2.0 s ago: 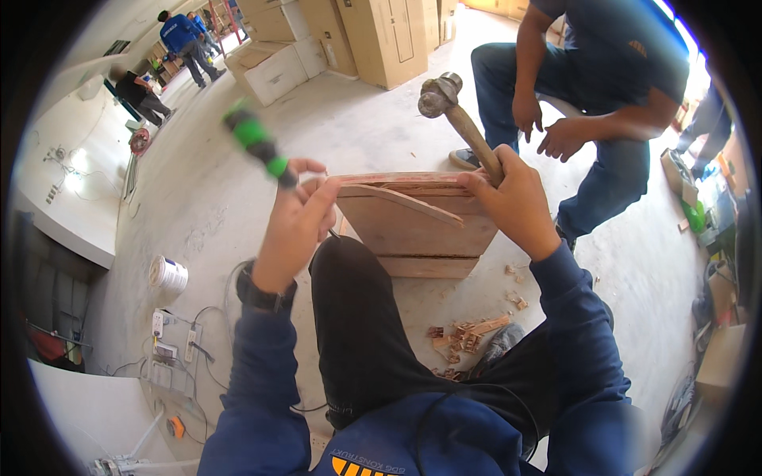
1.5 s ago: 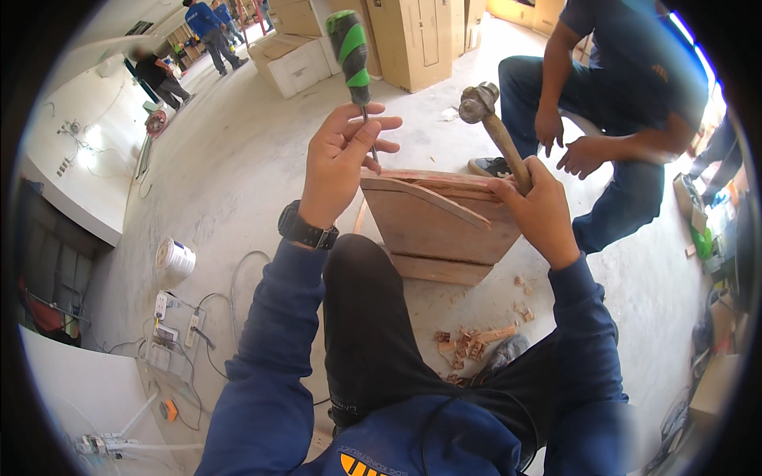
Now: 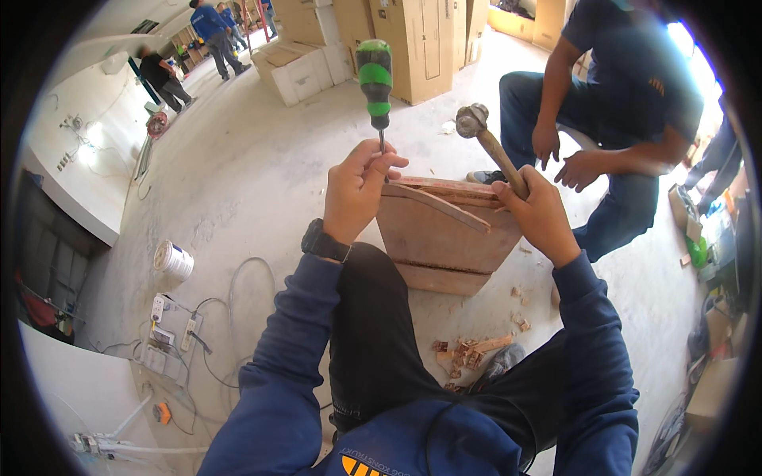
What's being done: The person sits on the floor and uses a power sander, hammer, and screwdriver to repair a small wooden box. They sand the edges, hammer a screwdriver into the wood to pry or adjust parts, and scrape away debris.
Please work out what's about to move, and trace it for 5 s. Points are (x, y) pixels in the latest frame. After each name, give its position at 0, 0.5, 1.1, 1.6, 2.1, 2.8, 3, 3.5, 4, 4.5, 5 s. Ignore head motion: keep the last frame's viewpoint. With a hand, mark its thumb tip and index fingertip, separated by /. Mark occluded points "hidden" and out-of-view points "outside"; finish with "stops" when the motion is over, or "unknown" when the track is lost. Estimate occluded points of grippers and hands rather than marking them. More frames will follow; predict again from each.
green and black screwdriver: (380, 119) (385, 126) (391, 131) (388, 132) (378, 133) (375, 137) (377, 133) (376, 126) (402, 106) (401, 121) (490, 103)
wooden-handled ball-peen hammer: (500, 158) outside (460, 40) outside (449, 60) (483, 155) (480, 163) (478, 161) (475, 170) (549, 182) (558, 206)
grooved wooden board: (446, 233) (451, 233) (450, 234) (452, 234) (451, 234) (449, 235) (448, 233) (448, 236) (445, 234) (465, 236) (475, 238)
long thin wood strip: (441, 206) (441, 206) (441, 206) (441, 206) (441, 206) (451, 201) (448, 198) (291, 405) (361, 423) stops
left hand: (387, 155)/(393, 156) (390, 159)/(394, 155) (393, 166)/(395, 165) (394, 166)/(392, 167) (391, 167)/(392, 168) (389, 166)/(392, 171) (388, 158)/(392, 172) (375, 149)/(383, 156) (392, 125)/(384, 133) (404, 142)/(407, 154) (484, 128)/(496, 132)
right hand: (498, 189)/(519, 195) (483, 0)/(497, 3) (488, 57)/(516, 58) (486, 44)/(504, 56) (477, 76)/(492, 59) (488, 178)/(504, 181) (488, 187)/(507, 190) (488, 188)/(503, 187) (484, 191)/(503, 191) (522, 190)/(532, 201) (525, 214)/(542, 225)

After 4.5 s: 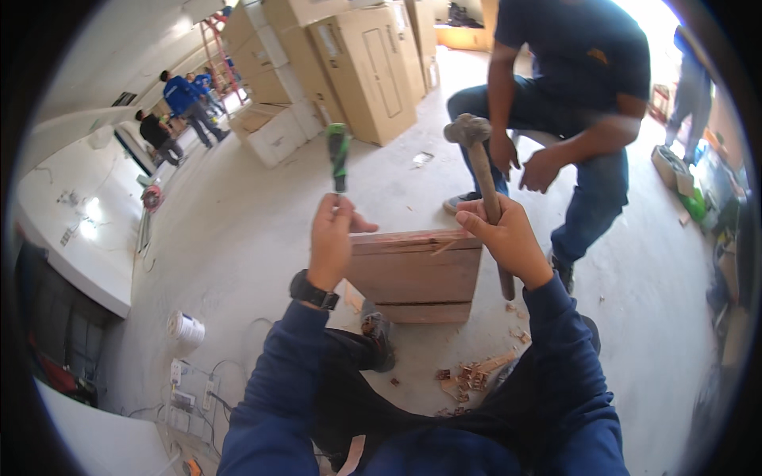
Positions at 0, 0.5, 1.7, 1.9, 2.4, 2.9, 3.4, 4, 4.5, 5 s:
green and black screwdriver: (339, 181) (400, 147) (402, 445) (435, 381) (398, 303) (426, 164) (450, 169) (450, 168) (462, 169) (469, 167)
wooden-handled ball-peen hammer: (489, 200) (506, 220) (511, 229) (510, 229) (504, 235) (513, 229) (514, 227) (515, 228) (516, 228) hidden
grooved wooden board: (417, 274) (430, 272) (425, 271) (439, 277) (442, 273) (432, 271) (440, 267) (440, 269) (438, 269) (425, 275)
long thin wood strip: (352, 456) (352, 456) outside (367, 415) (416, 407) (449, 398) stops
left hand: (345, 200)/(352, 209) (397, 174)/(417, 172) (389, 474)/(415, 433) (409, 419)/(435, 383) (379, 322)/(381, 322) (435, 187)/(440, 164) (458, 201)/(457, 172) (458, 199)/(457, 171) (463, 203)/(471, 189) (468, 207)/(475, 201)
right hand: (463, 216)/(478, 224) (473, 238)/(495, 244) (477, 239)/(499, 246) (478, 240)/(496, 251) (469, 235)/(492, 244) (480, 237)/(502, 244) (482, 237)/(501, 245) (482, 238)/(502, 244) (485, 236)/(502, 243) (560, 56)/(566, 79)

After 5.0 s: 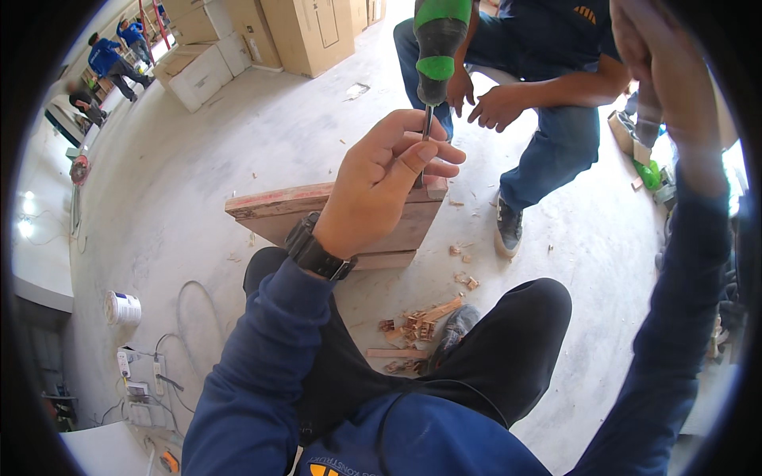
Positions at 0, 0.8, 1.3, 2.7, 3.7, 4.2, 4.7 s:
green and black screwdriver: (432, 89) (438, 96) (440, 101) (437, 116) (398, 110) (428, 93) (449, 136)
wooden-handled ball-peen hammer: hidden hidden hidden (573, 66) (459, 182) (466, 184) (464, 194)
grooved wooden board: (363, 224) (363, 224) (363, 224) (363, 224) (383, 236) (358, 247) (367, 248)
left hand: (427, 141)/(436, 134) (429, 149)/(439, 144) (431, 153)/(439, 150) (427, 162)/(437, 158) (400, 112)/(410, 129) (433, 154)/(419, 133) (423, 177)/(402, 177)
right hand: outside/(596, 11) outside/(609, 14) (619, 23)/(641, 40) (558, 111)/(546, 103) (439, 186)/(426, 187) (442, 194)/(442, 187) (427, 195)/(439, 201)

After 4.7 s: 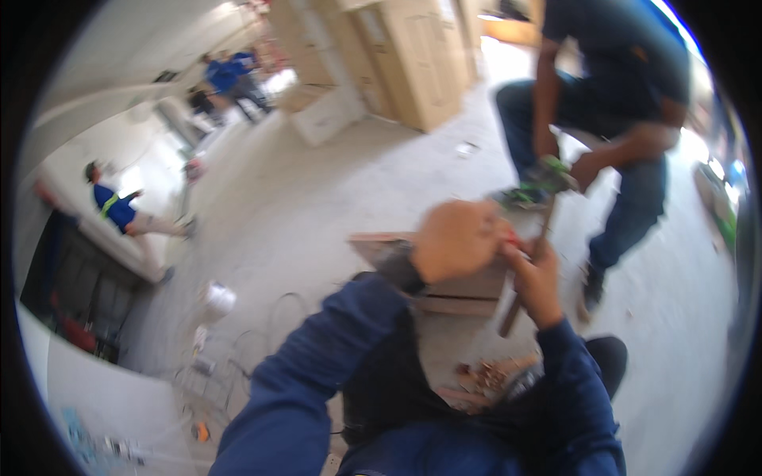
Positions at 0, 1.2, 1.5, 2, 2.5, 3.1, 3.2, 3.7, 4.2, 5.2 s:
green and black screwdriver: (524, 196) (457, 151) (452, 153) (459, 163) (460, 164) (466, 165) (466, 167) (465, 162) (475, 160) (478, 166)
grooved wooden board: (452, 280) (459, 278) (462, 272) stops
left hand: (502, 229)/(487, 228) (459, 170)/(478, 153) (472, 191)/(471, 157) (477, 195)/(476, 161) (479, 197)/(476, 161) (479, 205)/(486, 186) (479, 205)/(486, 185) (479, 201)/(483, 181) (483, 201)/(487, 191) (485, 206)/(492, 192)
right hand: (507, 245)/(518, 252) (507, 249)/(510, 251) (506, 243)/(524, 249) (508, 240)/(527, 249) (508, 241)/(528, 243) (507, 240)/(529, 249) (507, 239)/(528, 249) (507, 238)/(527, 241) (511, 234)/(536, 239) (512, 237)/(536, 245)

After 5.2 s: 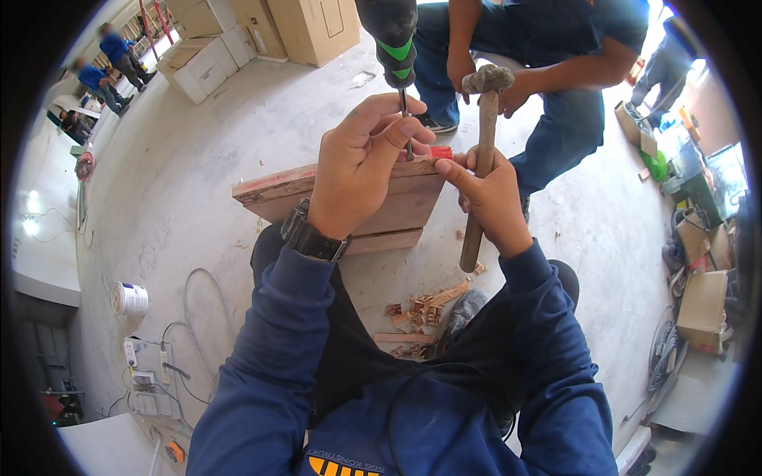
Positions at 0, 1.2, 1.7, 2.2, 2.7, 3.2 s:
green and black screwdriver: (399, 74) (211, 83) (210, 120) (212, 120) (219, 132) (188, 163)
wooden-handled ball-peen hammer: (483, 164) (466, 160) (464, 169) (468, 275) (441, 295) (441, 295)
grooved wooden board: (381, 208) (357, 201) (348, 199) (357, 195) (355, 195) (381, 213)
left hand: (410, 123)/(417, 107) (233, 121)/(244, 110) (220, 141)/(233, 144) (227, 144)/(237, 146) (227, 145)/(237, 146) (189, 158)/(198, 154)
right hand: (440, 162)/(469, 169) (442, 148)/(464, 160) (452, 137)/(454, 155) (456, 270)/(453, 263) (408, 224)/(416, 211) (411, 250)/(414, 247)

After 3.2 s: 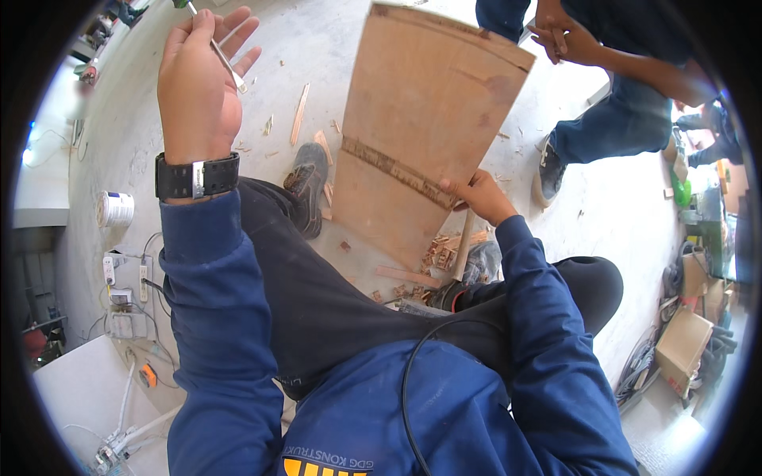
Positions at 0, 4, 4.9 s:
green and black screwdriver: (200, 21) hidden (518, 221)
grooved wooden board: (419, 133) (395, 191) (395, 191)
right hand: (446, 182)/(446, 180) (715, 199)/(687, 142) (536, 244)/(526, 240)

